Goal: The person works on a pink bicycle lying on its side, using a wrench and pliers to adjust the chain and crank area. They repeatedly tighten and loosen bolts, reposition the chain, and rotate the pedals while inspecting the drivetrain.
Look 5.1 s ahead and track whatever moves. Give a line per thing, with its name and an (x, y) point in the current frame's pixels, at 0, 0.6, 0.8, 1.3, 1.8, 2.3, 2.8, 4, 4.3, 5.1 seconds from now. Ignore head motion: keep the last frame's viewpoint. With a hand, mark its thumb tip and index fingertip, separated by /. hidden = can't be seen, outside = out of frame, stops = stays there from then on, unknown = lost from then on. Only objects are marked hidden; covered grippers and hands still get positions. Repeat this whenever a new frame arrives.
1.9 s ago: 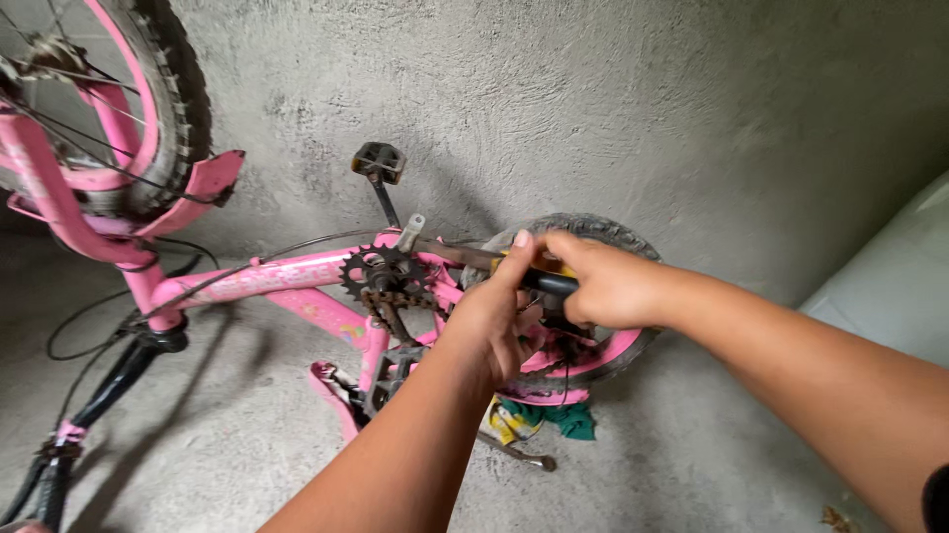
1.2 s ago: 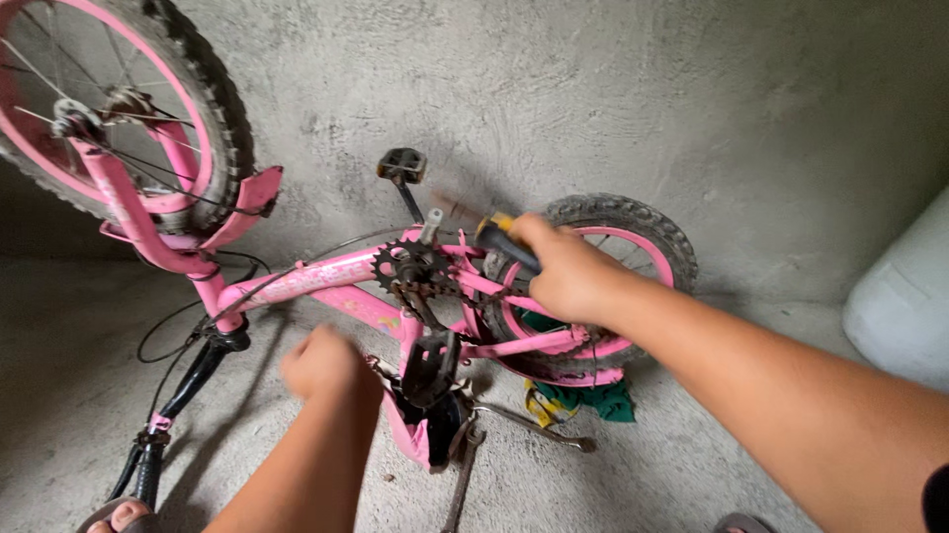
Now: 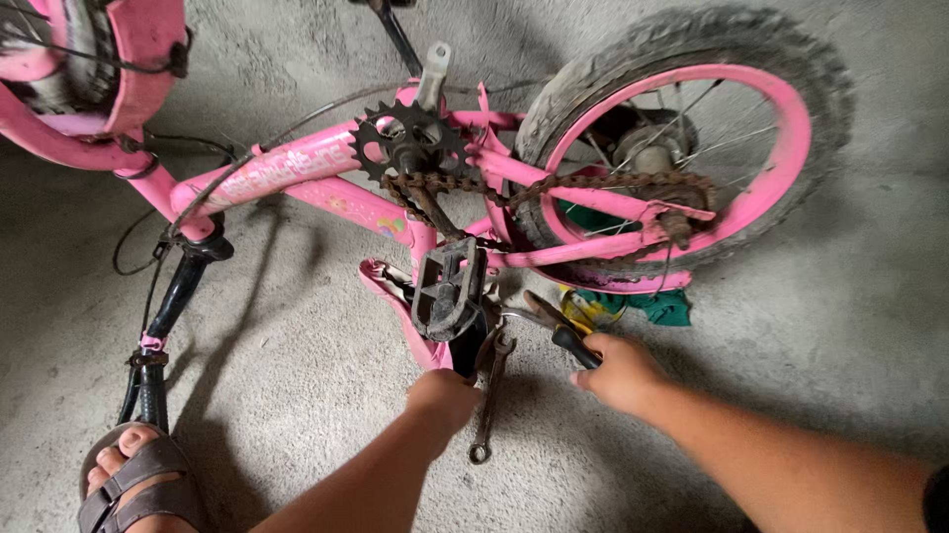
yellow and black pliers: (569, 335) (550, 386) stops
silver offset ring wrench: (531, 317) (559, 347) (546, 358) (586, 330) (589, 293) (557, 220) (538, 216) (655, 65) (558, 178) (616, 171)
rusty bicycle chain: (519, 192) (519, 192) (519, 192) (519, 192) (508, 170) (490, 115) (513, 112) (494, 117) (503, 125) (509, 118)
left hand: (476, 396)/(473, 398) (465, 424)/(459, 411) (458, 425)/(452, 421) (333, 291)/(329, 299) (395, 188)/(395, 159) (358, 94)/(352, 77) (357, 81)/(346, 62) (349, 102)/(349, 98) (347, 103)/(344, 99) (346, 102)/(337, 96)
right hand: (574, 383)/(584, 360) (569, 376)/(580, 353) (570, 383)/(582, 369) (598, 362)/(600, 364) (643, 331)/(615, 341) (611, 227)/(589, 272) (600, 240)/(593, 291) (733, 143)/(703, 196) (616, 238)/(612, 250) (633, 265)/(628, 279)

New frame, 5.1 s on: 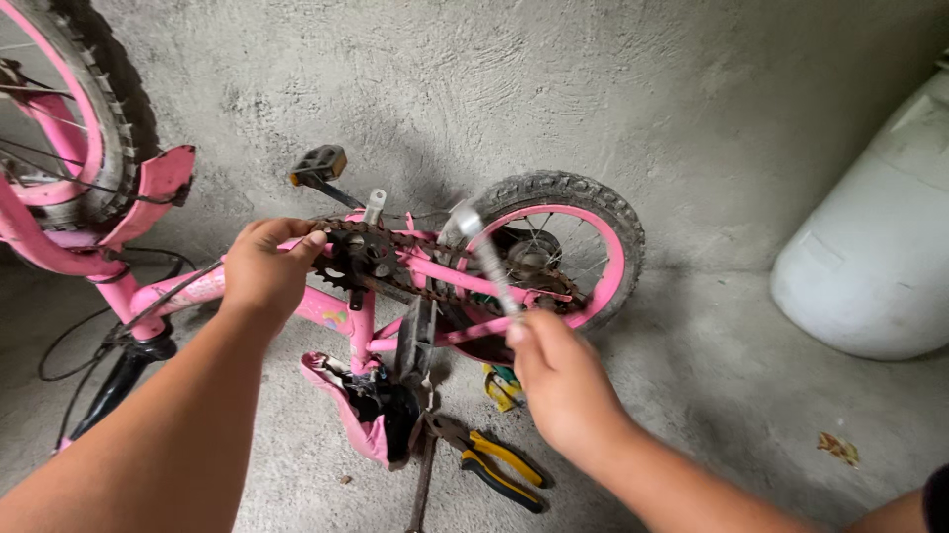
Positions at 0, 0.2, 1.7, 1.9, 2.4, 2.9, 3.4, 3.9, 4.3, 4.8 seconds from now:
silver offset ring wrench: (495, 277) (616, 308) (584, 339) (618, 318) (510, 306) (532, 319) (596, 372) (597, 368) (591, 357) (599, 344)
left hand: (319, 237)/(311, 233) (323, 230)/(290, 221) (310, 258)/(277, 260) (310, 254)/(283, 255) (335, 228)/(326, 218) (306, 243)/(302, 247) (311, 230)/(304, 227) (307, 226)/(301, 221) (312, 226)/(304, 220) (332, 222)/(330, 211)
right hand: (513, 334)/(514, 346) (577, 363)/(571, 367) (583, 351)/(573, 369) (586, 345)/(570, 362) (523, 369)/(518, 397) (540, 372)/(530, 392) (587, 381)/(576, 397) (581, 363)/(575, 381) (589, 358)/(579, 374) (585, 358)/(571, 376)

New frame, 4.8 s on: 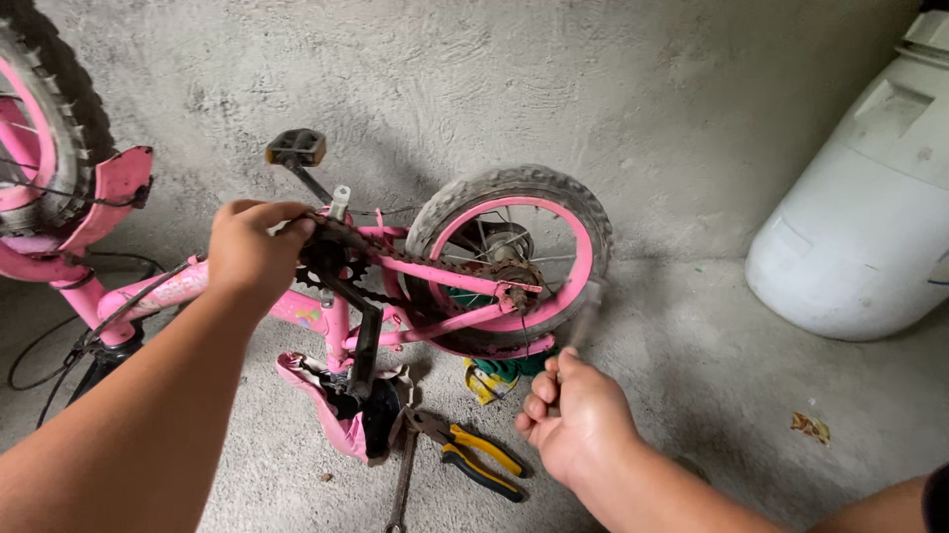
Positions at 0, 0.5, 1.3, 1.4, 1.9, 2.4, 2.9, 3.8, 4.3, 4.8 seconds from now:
silver offset ring wrench: (578, 338) (572, 335) (564, 292) (527, 315) (543, 207) (545, 206) (568, 225) (458, 177) (385, 149) (379, 146)
rusty bicycle chain: (403, 256) (407, 259) (406, 260) (401, 261) (418, 264) (428, 263) (452, 267) (415, 251) (373, 231) (369, 231)
left hand: (307, 223)/(305, 212) (326, 228)/(313, 205) (298, 242)/(258, 253) (295, 255)/(266, 269) (343, 257)/(337, 262) (373, 252)/(368, 266) (369, 244)/(370, 254) (389, 238)/(393, 249) (348, 269)/(327, 291) (330, 283)/(332, 296)
right hand: (565, 351)/(552, 370) (560, 352)/(550, 373) (544, 358)/(543, 380) (531, 374)/(537, 396) (530, 273)/(532, 268) (544, 275)/(552, 264) (561, 283)/(569, 272) (453, 269)/(464, 242) (402, 232)/(411, 225) (394, 231)/(404, 223)

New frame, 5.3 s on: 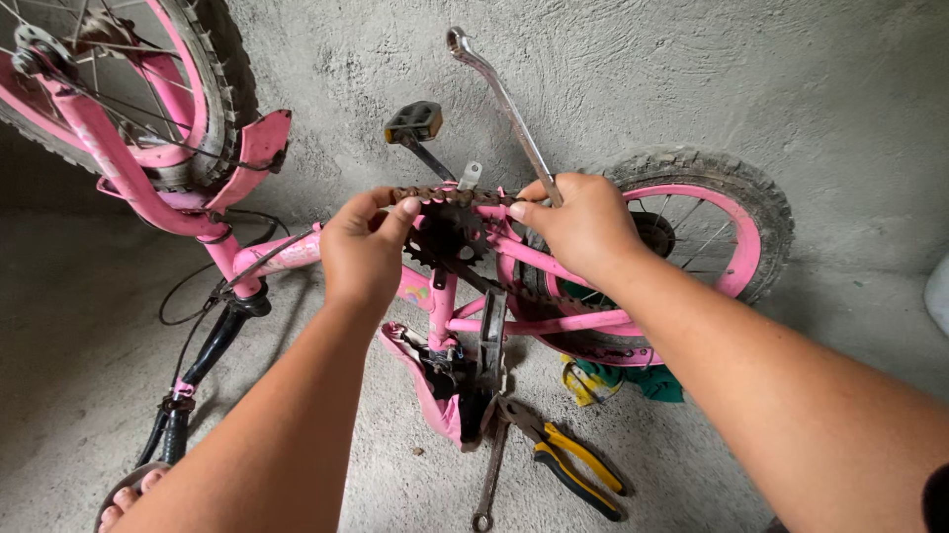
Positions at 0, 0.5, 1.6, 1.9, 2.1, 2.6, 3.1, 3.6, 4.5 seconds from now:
silver offset ring wrench: (515, 121) (490, 143) (459, 137) (448, 133) (488, 142) (791, 270) (771, 297) (752, 294) (671, 286)
rusty bicycle chain: (467, 197) (463, 200) (452, 202) (449, 203) (463, 205) (503, 240) (521, 214) (518, 217) (529, 232)
left hand: (411, 202)/(408, 200) (408, 203)/(406, 202) (412, 206)/(406, 199) (409, 211)/(405, 207) (404, 211)/(400, 206) (413, 195)/(407, 195) (397, 199)/(395, 203) (392, 211)/(394, 215) (485, 226)/(485, 279)
right hand: (514, 213)/(527, 204) (504, 228)/(521, 217) (482, 220)/(496, 210) (478, 220)/(498, 212) (510, 201)/(531, 192) (813, 326)/(810, 367) (796, 348)/(798, 393) (775, 346)/(778, 386) (702, 343)/(698, 380)

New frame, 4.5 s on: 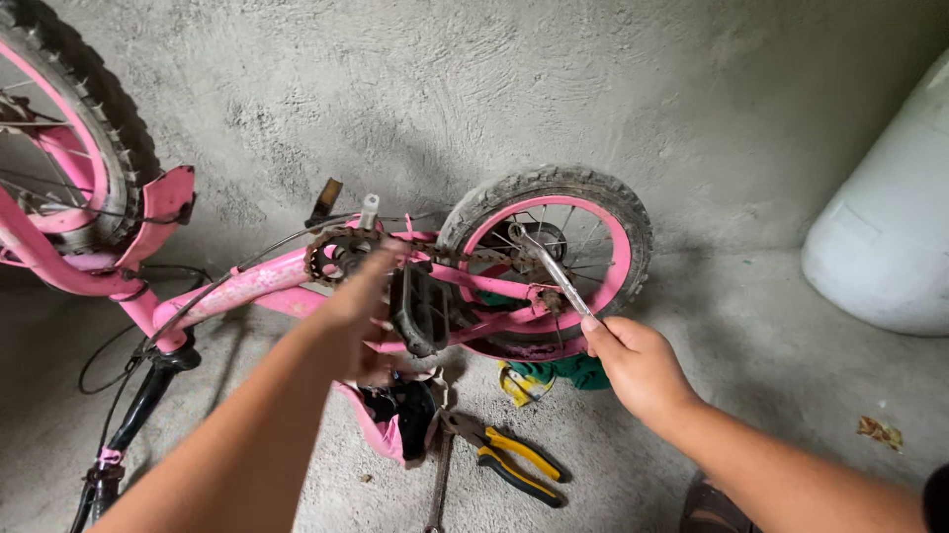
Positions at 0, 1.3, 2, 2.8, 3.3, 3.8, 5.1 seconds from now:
silver offset ring wrench: (558, 278) (584, 288) (476, 352) (432, 386) (413, 351) (397, 321) (587, 431)
black bicycle pedal and crank: (420, 309) (409, 314) (403, 326) (396, 326) (400, 312) (409, 315) (405, 324)
left hand: (386, 252)/(400, 300) (439, 282)/(423, 299) (450, 287)/(428, 309) (445, 268)/(435, 301) (443, 270)/(436, 311) (448, 278)/(397, 316) (436, 262)/(432, 299)
right hand: (588, 323)/(594, 355) (607, 334)/(624, 362) (509, 404)/(521, 412) (442, 403)/(457, 410) (443, 354)/(457, 359) (447, 355)/(446, 350) (612, 451)/(625, 473)

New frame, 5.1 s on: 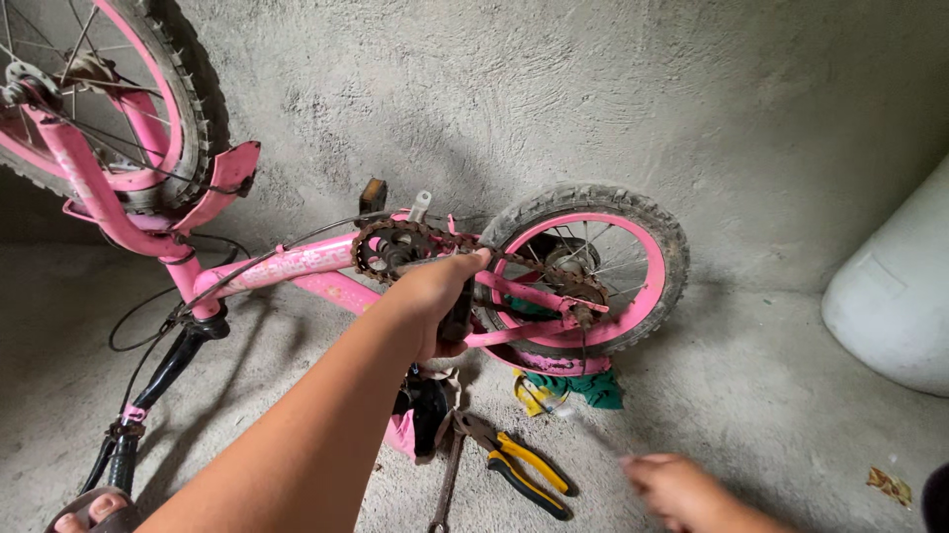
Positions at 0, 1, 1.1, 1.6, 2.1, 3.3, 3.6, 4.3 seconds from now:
silver offset ring wrench: (601, 440) (665, 377) (668, 372) (660, 212) (695, 310) (708, 307) (659, 355) (710, 233)
black bicycle pedal and crank: (457, 308) (444, 356) (438, 360) (450, 308) (446, 292) (411, 265) (425, 257) (414, 266)
left hand: (485, 255)/(476, 290) (479, 310)/(468, 327) (476, 314)/(465, 329) (477, 255)/(472, 286) (469, 237)/(462, 273) (424, 204)/(429, 239) (464, 234)/(443, 269) (432, 222)/(427, 238)
right hand: (625, 462)/(636, 485) (666, 399)/(663, 416) (668, 391)/(665, 408) (678, 261)/(671, 290) (687, 344)/(684, 364) (701, 328)/(693, 336) (658, 368)/(656, 388) (699, 263)/(691, 286)

